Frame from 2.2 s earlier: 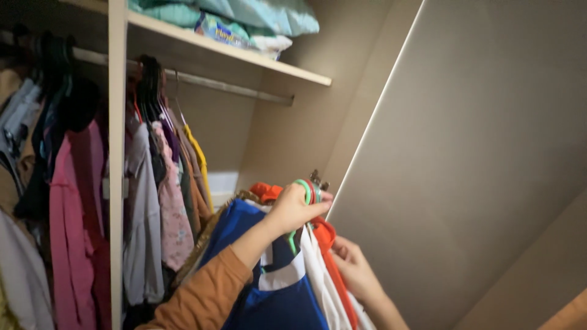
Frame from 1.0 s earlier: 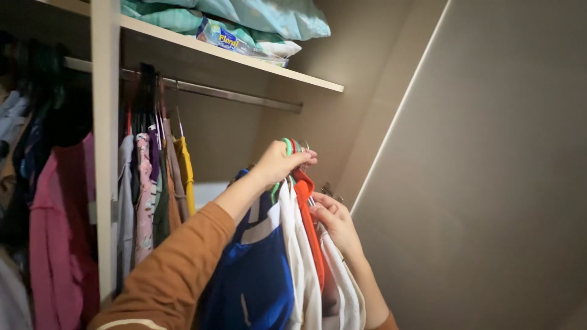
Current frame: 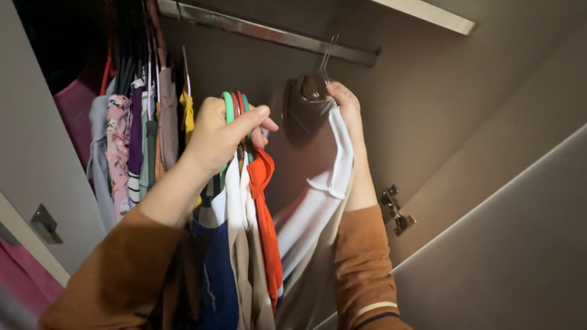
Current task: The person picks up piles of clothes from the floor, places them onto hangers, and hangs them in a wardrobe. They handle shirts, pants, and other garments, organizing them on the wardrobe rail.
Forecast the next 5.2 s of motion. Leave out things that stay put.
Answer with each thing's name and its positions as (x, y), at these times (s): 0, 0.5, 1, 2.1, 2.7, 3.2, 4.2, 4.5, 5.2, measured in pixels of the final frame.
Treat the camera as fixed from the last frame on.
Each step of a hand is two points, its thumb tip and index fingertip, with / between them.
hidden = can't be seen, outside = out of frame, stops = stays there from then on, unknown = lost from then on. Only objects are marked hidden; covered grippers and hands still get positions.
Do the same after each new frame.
white and beige shirts on metal hangers: (312, 202) (310, 186) (308, 200) (264, 178) stops
orange and navy jacket: (264, 215) (259, 213) (243, 243) (186, 249) (198, 166) (217, 159) (263, 153) (160, 66) (160, 66)
cream shirt on red hanger: (257, 266) (258, 260) (260, 278) (252, 295) (239, 283) (238, 280) (243, 280) (256, 281) (274, 258)
white T-shirt with blue trim: (237, 248) (239, 245) (242, 264) (238, 283) (233, 272) (231, 270) (235, 275) (248, 275) (225, 260)
blue top with white collar: (213, 270) (213, 268) (210, 278) (191, 302) (187, 303) (191, 301) (190, 300) (198, 294) (181, 285)
left hand: (262, 110)/(263, 132) (263, 114)/(265, 134) (267, 133)/(276, 130) (251, 161)/(263, 141) (243, 169)/(249, 144) (241, 165)/(248, 141) (244, 163)/(254, 142) (257, 152)/(265, 129) (233, 127)/(250, 112)
right hand: (329, 87)/(321, 85) (336, 96)/(333, 93) (318, 128)/(319, 106) (321, 205)/(321, 197) (326, 132)/(326, 132) (322, 112)/(323, 115) (331, 113)/(340, 112) (280, 200)/(277, 191) (300, 203)/(295, 186)

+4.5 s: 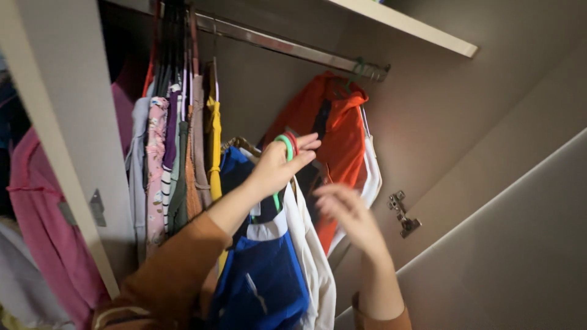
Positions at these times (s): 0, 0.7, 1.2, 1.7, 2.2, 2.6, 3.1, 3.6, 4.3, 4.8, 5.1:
cream shirt on red hanger: (314, 266) (324, 242) (322, 188) (318, 188) (318, 152) stops
gold patterned garment: hidden (241, 131) (245, 134) (248, 137) (251, 139) (306, 202) (303, 168) (296, 156) (236, 116) (223, 94) (223, 94)
white T-shirt with blue trim: (301, 261) (287, 247) (274, 250) (284, 245) (288, 252) (275, 246) (261, 234) (273, 236) (268, 317) outside outside
blue top with white collar: (260, 275) (251, 266) (244, 265) (249, 266) (253, 269) (244, 267) (234, 250) (240, 259) outside outside outside
left hand: (310, 155)/(315, 135) (298, 134)/(308, 121) (287, 143)/(296, 131) (302, 139)/(309, 128) (304, 142)/(305, 124) (282, 134)/(285, 118) (272, 128)/(275, 110) (283, 132)/(283, 113) (277, 215)/(269, 162) outside/(317, 274) outside
right hand: (326, 198)/(322, 190) (345, 201)/(338, 186) (355, 127)/(350, 122) (336, 153)/(343, 135) (292, 231)/(286, 203) (325, 173)/(326, 156) (335, 117)/(341, 104) (305, 164)/(308, 144) (239, 152)/(244, 131) outside outside

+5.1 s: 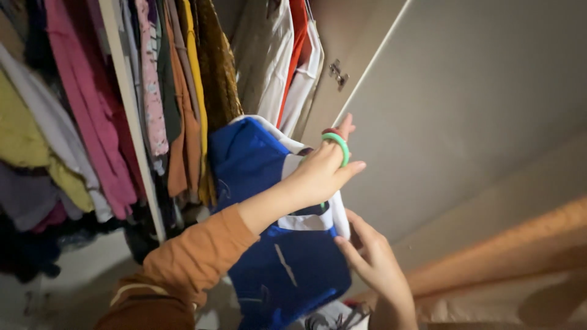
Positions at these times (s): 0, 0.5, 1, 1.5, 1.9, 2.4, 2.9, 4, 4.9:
gold patterned garment: (218, 73) (218, 73) (218, 73) (218, 73) (218, 73) (218, 73) (218, 73) outside hidden
white T-shirt with blue trim: (339, 215) (348, 234) (306, 141) (260, 122) (252, 100) (246, 99) (266, 115) (269, 92) (269, 92)
blue top with white collar: (284, 248) outside (207, 189) (208, 85) (227, 49) (253, 26) (244, 19) outside outside
left hand: (360, 166)/(344, 112) (335, 198)/(341, 144) (292, 53)/(310, 10) outside outside outside (273, 25)/outside (196, 44)/(196, 18) (319, 232)/(336, 203)
right hand: (340, 238)/(340, 209) (331, 291)/(333, 263) (280, 130)/(283, 116) (278, 37)/(282, 36) outside (272, 12)/outside (290, 19)/(294, 1) (225, 58)/(228, 30) (343, 253)/(361, 232)

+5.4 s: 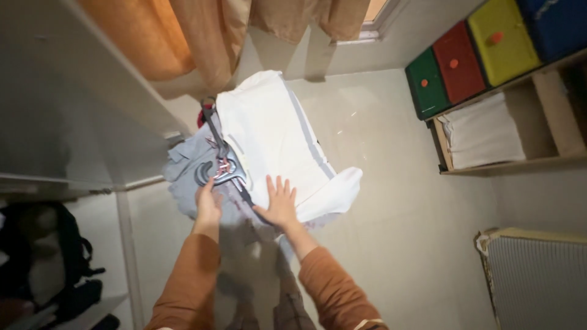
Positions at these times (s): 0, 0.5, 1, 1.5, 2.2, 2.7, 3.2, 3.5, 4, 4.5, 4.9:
white top on black hanger: (280, 147) (318, 168) (317, 162) outside hidden hidden hidden hidden hidden hidden hidden
bunch of hangers with grey floral garment: (229, 174) (272, 190) (318, 273) outside hidden hidden hidden hidden hidden hidden hidden
left hand: (212, 176)/(209, 178) (291, 194)/(291, 189) (412, 276)/(406, 258) unknown
right hand: (255, 208)/(271, 174) (287, 236)/(311, 201) (375, 304)/(380, 264) unknown

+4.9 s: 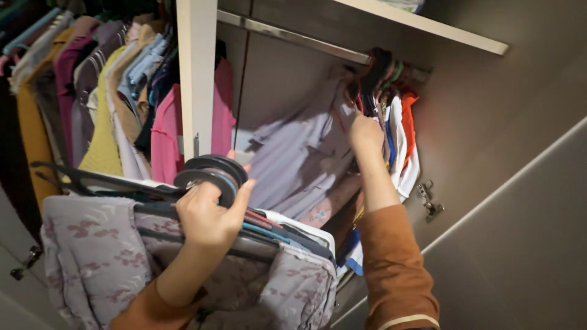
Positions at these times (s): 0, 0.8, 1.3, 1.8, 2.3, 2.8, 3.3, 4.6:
lavender shirt on red hanger: (298, 156) (265, 174) (265, 174) (265, 174) (265, 174) (265, 174) (265, 174) hidden
white top on black hanger: (303, 229) outside outside (316, 217) (312, 169) (307, 165) (321, 182) (321, 182)
grey T-shirt with black sleeves: hidden hidden outside outside (289, 254) (285, 235) outside outside
bunch of hangers with grey floral garment: (188, 266) outside outside outside (159, 255) (163, 266) outside outside
left hand: (249, 180)/(240, 173) (301, 269)/(277, 259) (270, 301)/(266, 265) (201, 255)/(182, 208) (224, 175)/(208, 144) (223, 168)/(214, 156) (225, 263)/(219, 236) outside
right hand: (356, 118)/(354, 113) (332, 320)/(313, 283) outside/(336, 302) (363, 142)/(354, 125) (342, 91)/(345, 84) (313, 116)/(321, 96) outside/(248, 323) outside

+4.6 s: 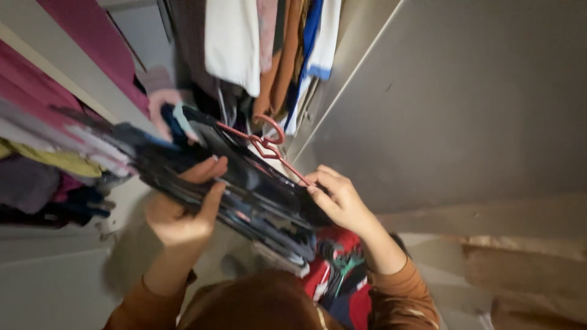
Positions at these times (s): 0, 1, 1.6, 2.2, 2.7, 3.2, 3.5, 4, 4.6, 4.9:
grey T-shirt with black sleeves: (252, 165) outside outside outside outside outside outside hidden hidden hidden
dark navy T-shirt: hidden hidden hidden (198, 180) (212, 218) (226, 190) (212, 163) (222, 35) outside outside
bunch of hangers with grey floral garment: (197, 206) (92, 46) (117, 97) (85, 238) (109, 283) outside outside outside (72, 35) (112, 64)
left hand: (218, 179)/(207, 157) outside outside (143, 102)/(102, 53) (183, 155)/(163, 144) outside (4, 183)/outside (55, 57)/outside outside outside
right hand: (312, 187)/(304, 182) outside outside (227, 192)/(220, 163) (241, 230)/(231, 197) (307, 162)/(306, 121) (299, 79)/(306, 42) outside outside outside

